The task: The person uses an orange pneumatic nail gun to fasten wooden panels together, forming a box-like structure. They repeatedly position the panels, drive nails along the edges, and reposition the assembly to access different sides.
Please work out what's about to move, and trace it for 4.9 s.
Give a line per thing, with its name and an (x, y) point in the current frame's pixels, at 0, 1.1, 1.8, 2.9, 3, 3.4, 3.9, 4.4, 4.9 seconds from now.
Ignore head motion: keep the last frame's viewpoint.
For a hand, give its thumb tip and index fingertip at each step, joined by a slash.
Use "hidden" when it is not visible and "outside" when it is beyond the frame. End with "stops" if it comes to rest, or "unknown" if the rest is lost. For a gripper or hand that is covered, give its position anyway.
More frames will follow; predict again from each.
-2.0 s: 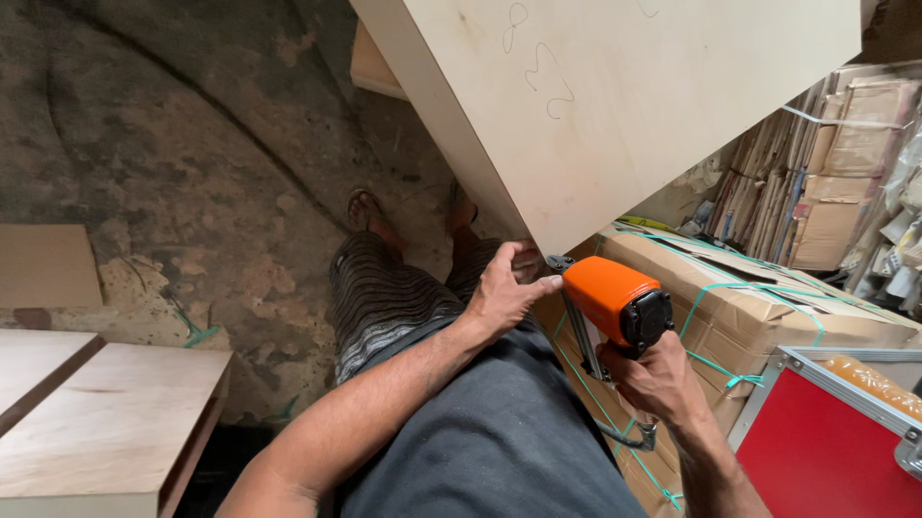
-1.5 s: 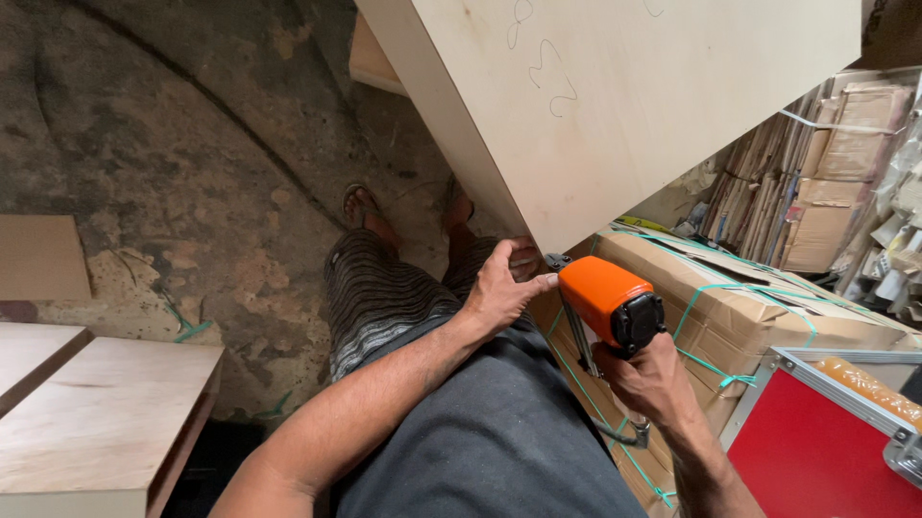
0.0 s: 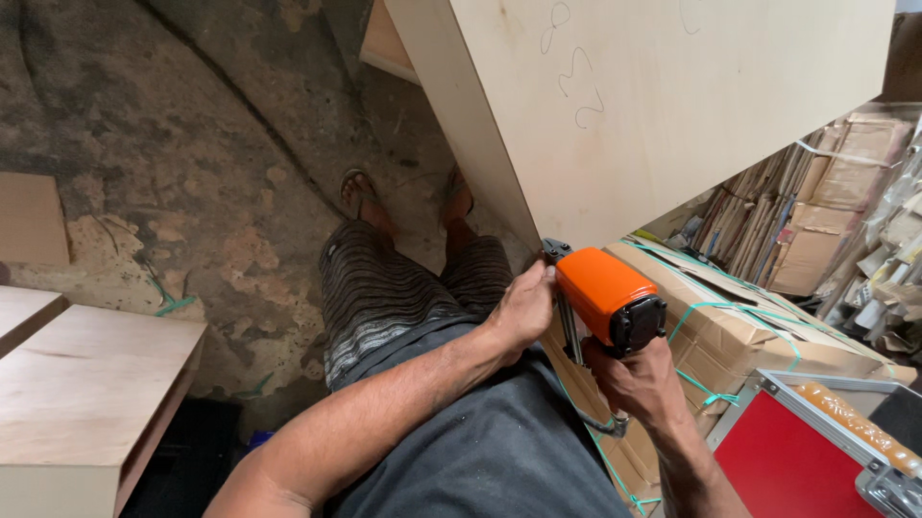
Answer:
orange pneumatic nail gun: (605, 302) (601, 271) (594, 240) (587, 192) (585, 183) (574, 155) (578, 132) (569, 98) (561, 73)
left hand: (550, 267)/(559, 289) (544, 231)/(548, 227) (534, 196)/(538, 190) (517, 143)/(529, 144) (511, 136)/(524, 139) (512, 127)/(518, 130) (498, 98)/(518, 118) (487, 68)/(509, 95) (482, 48)/(503, 79)
right hand: (593, 346)/(598, 355) (583, 325)/(586, 347) (573, 292)/(574, 311) (552, 237)/(556, 259) (554, 237)/(557, 259) (537, 216)/(542, 232) (548, 191)/(545, 188) (536, 167)/(529, 145) (530, 123)/(529, 133)

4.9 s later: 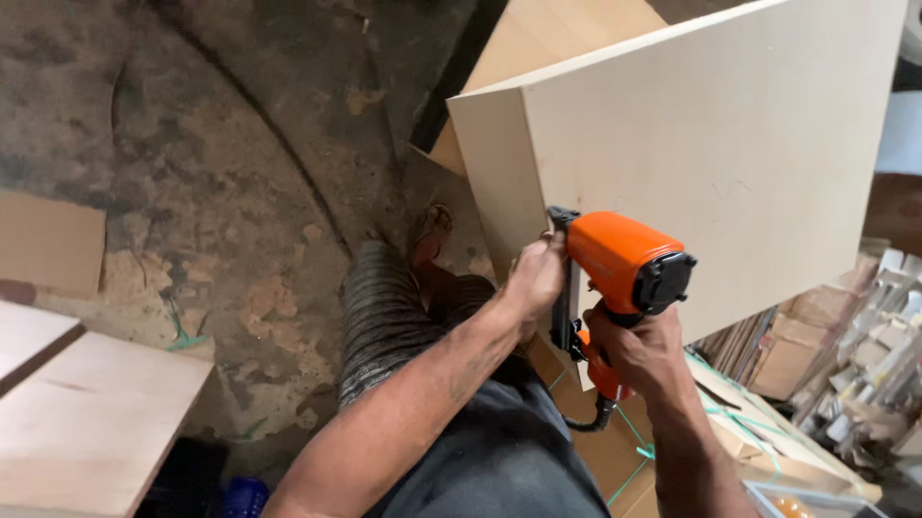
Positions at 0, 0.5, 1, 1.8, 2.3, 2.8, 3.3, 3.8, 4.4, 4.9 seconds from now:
orange pneumatic nail gun: (618, 268) (612, 259) (609, 238) (606, 202) (618, 198) (714, 422) (689, 478) (711, 480) (724, 401) (723, 377)
plywood box with handwritten numbers: (683, 173) (683, 173) (683, 173) (683, 173) (683, 173) (678, 181) (705, 88) (680, 80) (654, 160) (654, 160)
left hand: (556, 230)/(561, 239) (556, 208)/(550, 216) (555, 178)/(553, 193) (547, 142)/(557, 173) (543, 138)/(543, 164) (530, 95)/(527, 74) (667, 315)/(741, 247) (563, 239)/(647, 238) (668, 388)/(651, 340) (714, 376)/(681, 325)
right hand: (590, 297)/(589, 306) (584, 304)/(581, 327) (577, 283)/(578, 306) (566, 249)/(567, 270) (571, 249)/(578, 268) (666, 431)/(681, 431) (657, 494)/(656, 501) (679, 494)/(683, 502) (728, 434)/(731, 431) (735, 407)/(739, 404)

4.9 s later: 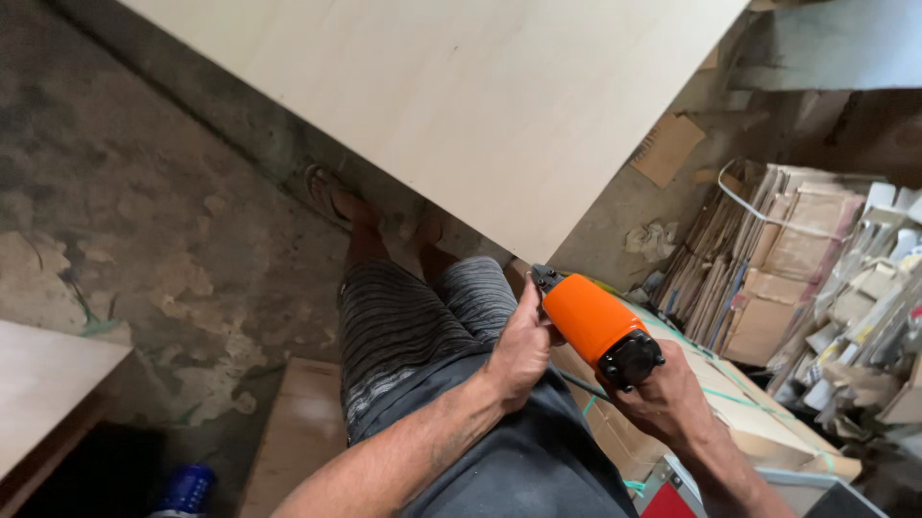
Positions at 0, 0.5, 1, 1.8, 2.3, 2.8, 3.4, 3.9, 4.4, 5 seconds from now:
orange pneumatic nail gun: (595, 328) (594, 314) (586, 309) (563, 294) (548, 285) (531, 273) (510, 256) (507, 246) (485, 228) (521, 230)
left hand: (565, 324)/(541, 264) (554, 316)/(561, 264) (547, 312)/(551, 254) (530, 298)/(530, 236) (519, 289)/(521, 238) (500, 273)/(508, 231) (477, 257)/(486, 221) (461, 242)/(477, 211) (431, 220)/(449, 186) (401, 208)/(422, 178)
right hand: (607, 365)/(614, 361) (603, 353)/(611, 349) (596, 351)/(595, 342) (564, 335)/(583, 345) (547, 326)/(571, 340) (527, 316)/(550, 329) (508, 301)/(525, 309) (503, 292)/(512, 287) (470, 264)/(490, 269) (515, 247)/(527, 247)

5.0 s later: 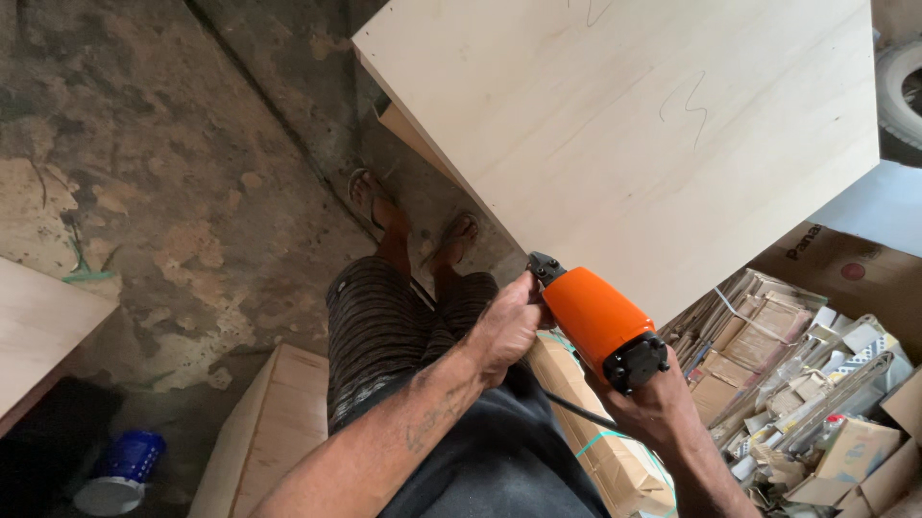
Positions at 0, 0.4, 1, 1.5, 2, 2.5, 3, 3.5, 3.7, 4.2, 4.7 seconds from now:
orange pneumatic nail gun: (602, 324) (599, 319) (590, 307) (589, 297) (584, 281) (578, 269) (573, 258) (568, 244) (561, 230) (521, 195) (503, 178)
left hand: (558, 316)/(568, 287) (552, 306)/(562, 278) (541, 284)/(554, 258) (530, 278)/(543, 251) (517, 252)/(532, 234) (496, 230)/(514, 213) (482, 214)/(499, 199) (458, 183)/(478, 175) (446, 175)/(468, 165) (432, 151)/(455, 147) (418, 148)/(450, 134)
right hand: (594, 336)/(604, 339) (581, 329)/(590, 330) (569, 320)/(577, 320) (563, 313)/(570, 311) (554, 298)/(560, 292) (543, 284)/(549, 276) (539, 274)/(545, 265) (532, 265)/(537, 253) (524, 258)/(528, 245) (498, 248)/(504, 224) (479, 237)/(489, 202)

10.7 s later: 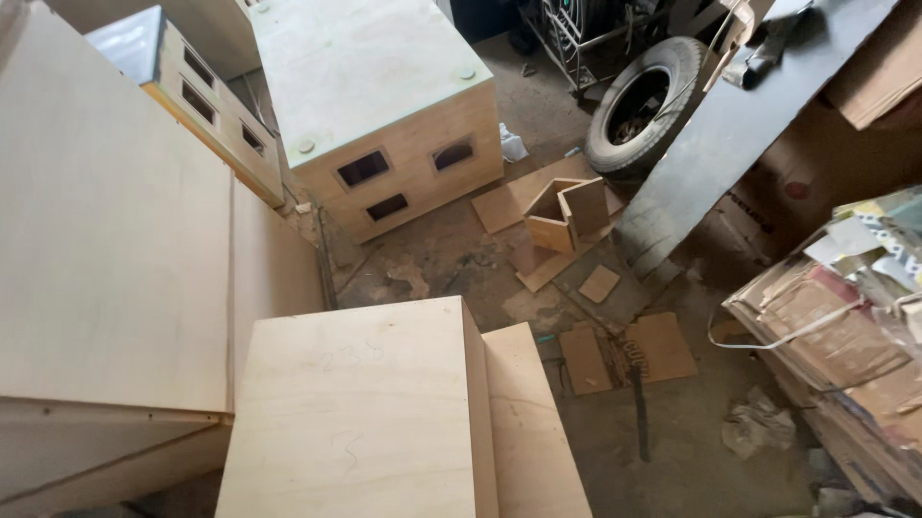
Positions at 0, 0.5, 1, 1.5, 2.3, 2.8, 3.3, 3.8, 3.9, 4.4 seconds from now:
plywood box with handwritten numbers: (360, 420) (351, 482) (363, 488) stops

